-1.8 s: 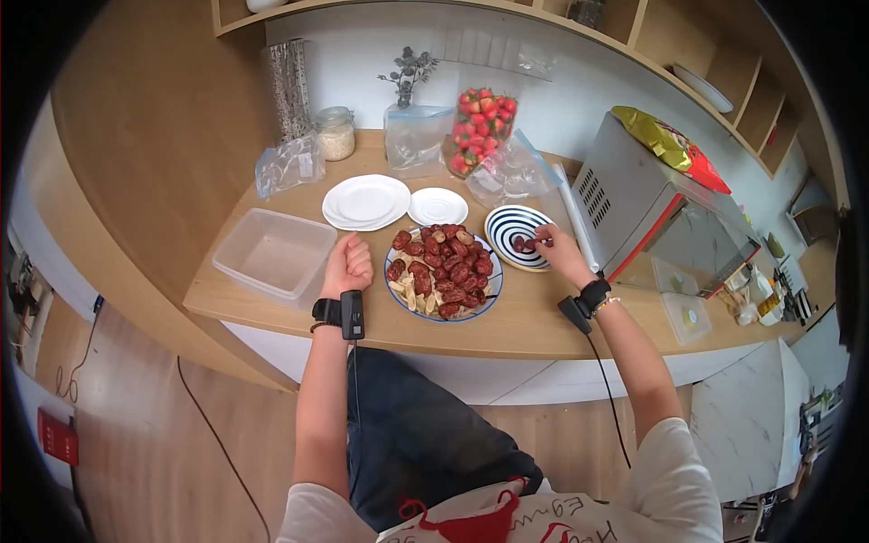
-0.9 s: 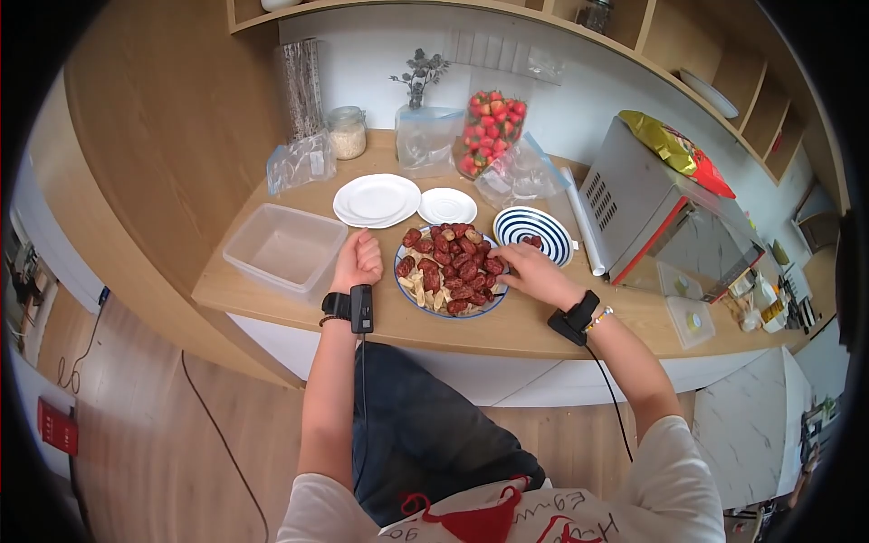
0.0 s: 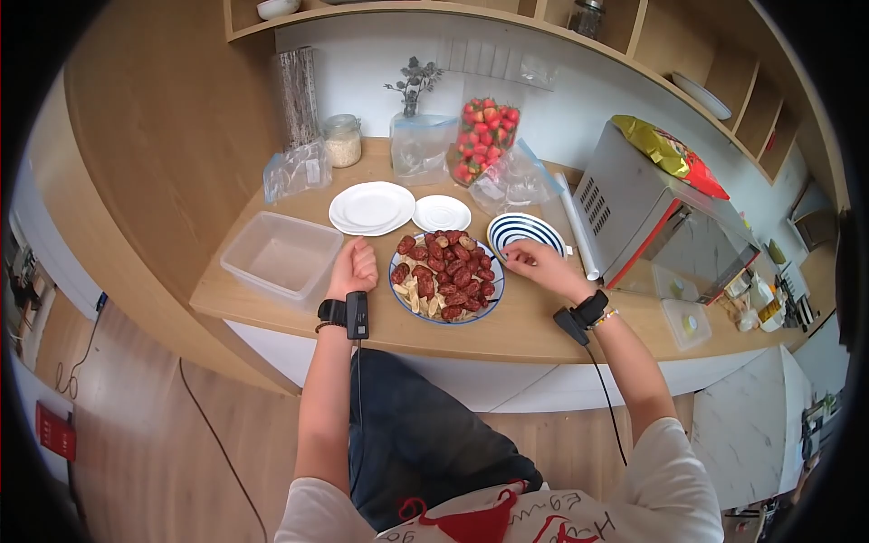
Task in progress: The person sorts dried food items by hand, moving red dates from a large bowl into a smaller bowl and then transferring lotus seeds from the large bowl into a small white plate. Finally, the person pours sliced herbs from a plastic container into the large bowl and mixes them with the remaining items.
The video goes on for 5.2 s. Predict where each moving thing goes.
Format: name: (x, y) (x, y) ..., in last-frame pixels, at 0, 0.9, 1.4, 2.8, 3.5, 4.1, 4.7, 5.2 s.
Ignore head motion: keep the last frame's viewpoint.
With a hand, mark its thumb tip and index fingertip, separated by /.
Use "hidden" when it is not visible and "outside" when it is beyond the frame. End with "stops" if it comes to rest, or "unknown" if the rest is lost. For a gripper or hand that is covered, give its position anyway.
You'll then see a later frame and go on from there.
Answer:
red date: (463, 277) (466, 278) (514, 240) hidden hidden hidden hidden hidden
right hand: (511, 266)/(507, 256) (469, 288)/(471, 267) (510, 249)/(520, 235) (479, 260)/(477, 238) (501, 282)/(497, 266) (498, 266)/(503, 257) (544, 234)/(544, 227) (464, 250)/(466, 231)

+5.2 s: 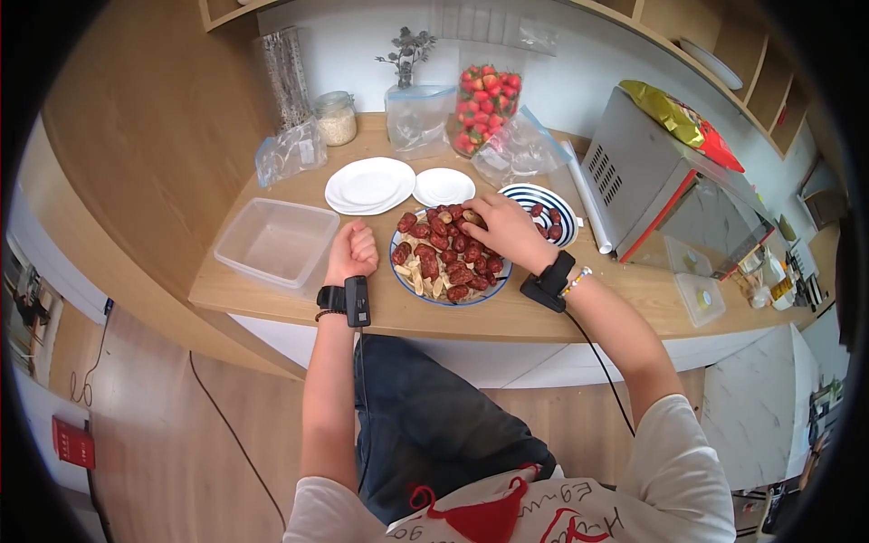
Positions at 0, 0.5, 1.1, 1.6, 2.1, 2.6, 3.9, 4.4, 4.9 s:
brownish date: (471, 216) (516, 200) hidden hidden hidden hidden hidden hidden hidden
right hand: (468, 226)/(470, 206) (503, 203)/(508, 181) (492, 219)/(485, 202) (456, 224)/(448, 216) (453, 227)/(440, 208) (503, 192)/(496, 164) (492, 212)/(493, 189) (557, 200)/(559, 197) (484, 231)/(484, 211)

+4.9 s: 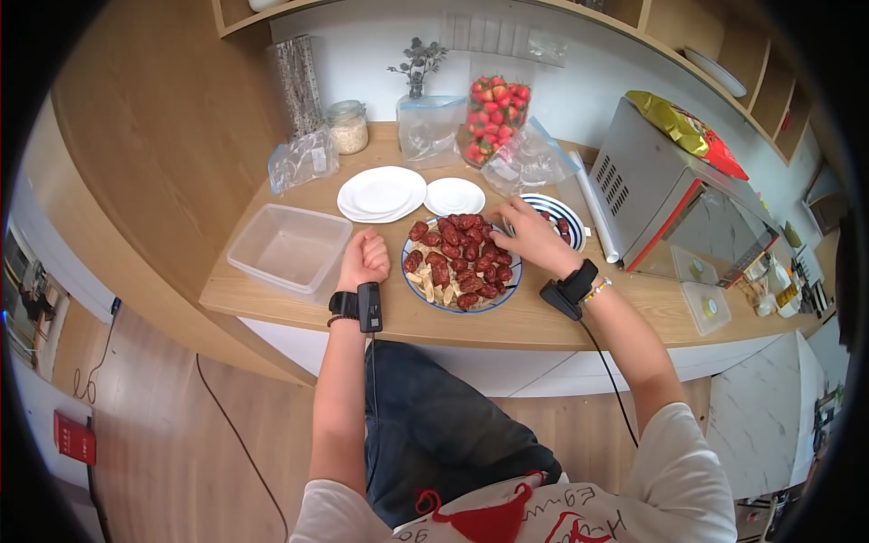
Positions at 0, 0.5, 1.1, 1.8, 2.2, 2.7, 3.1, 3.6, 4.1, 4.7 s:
red date: (494, 235) (539, 203) hidden hidden hidden hidden hidden hidden hidden hidden
red date: hidden hidden hidden hidden (488, 251) (488, 251) (495, 256) (529, 224) hidden hidden
right hand: (493, 240)/(493, 221) (534, 204)/(540, 198) (548, 211)/(544, 206) (507, 239)/(507, 226) (560, 209)/(564, 203) (501, 238)/(500, 226) (488, 270)/(488, 252) (534, 225)/(539, 222) (506, 246)/(503, 234) (525, 233)/(525, 225)

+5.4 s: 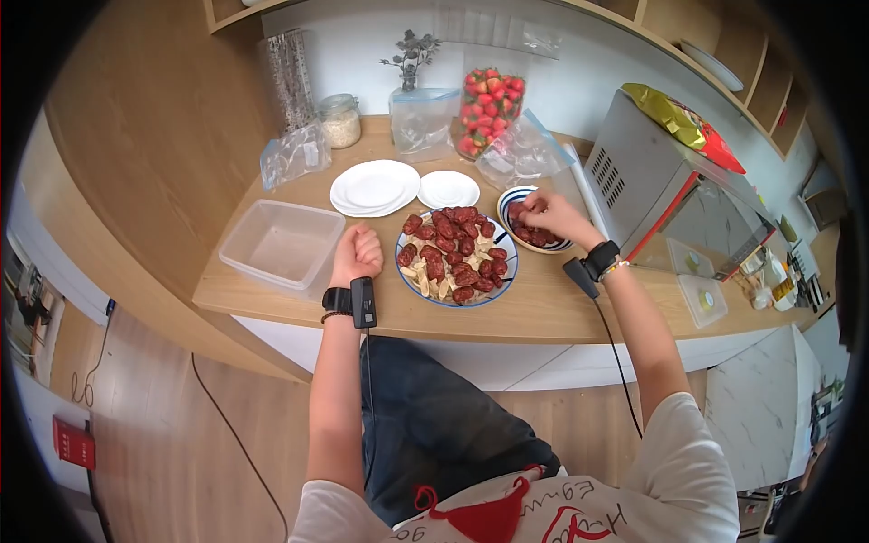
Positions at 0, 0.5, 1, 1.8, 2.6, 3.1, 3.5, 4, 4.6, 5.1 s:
red date: (519, 209) (541, 210) (531, 210) hidden hidden hidden hidden hidden hidden hidden
red date: hidden (465, 214) (465, 214) (460, 217) (505, 186) (545, 207) hidden hidden hidden hidden
right hand: (524, 218)/(529, 210) (543, 221)/(556, 206) (537, 213)/(538, 215) (477, 228)/(455, 209) (506, 201)/(500, 184) (544, 217)/(538, 206) (533, 192)/(528, 186) (449, 247)/(437, 225) (453, 245)/(446, 227) (455, 245)/(453, 231)

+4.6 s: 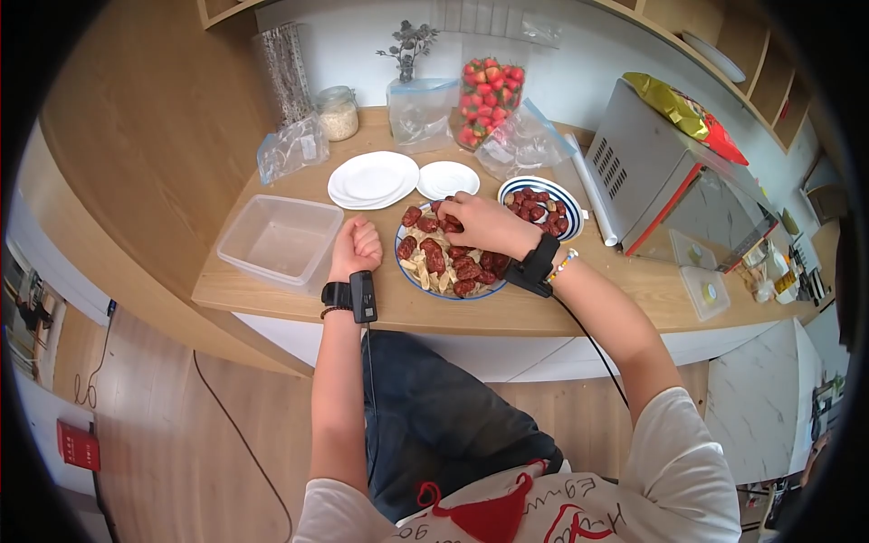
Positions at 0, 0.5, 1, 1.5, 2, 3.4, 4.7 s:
red date: hidden hidden hidden (492, 228) (512, 199) hidden hidden
right hand: (453, 237)/(445, 218) (455, 236)/(453, 222) (462, 236)/(459, 222) (482, 245)/(480, 228) (518, 205)/(517, 194) (496, 226)/(486, 214) (454, 261)/(449, 236)

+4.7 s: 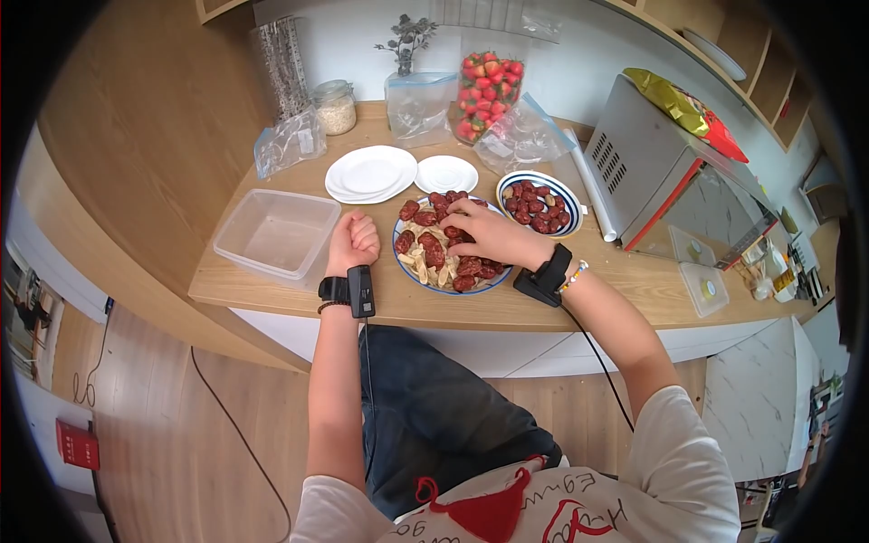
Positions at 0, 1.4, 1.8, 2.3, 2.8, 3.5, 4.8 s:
red date: hidden (472, 237) (472, 237) (474, 235) (553, 202) (548, 207) hidden
right hand: (453, 255)/(447, 230) (553, 193)/(553, 191) (521, 191)/(520, 186) (477, 243)/(474, 223) (557, 207)/(553, 197) (553, 208)/(551, 199) (475, 273)/(465, 258)

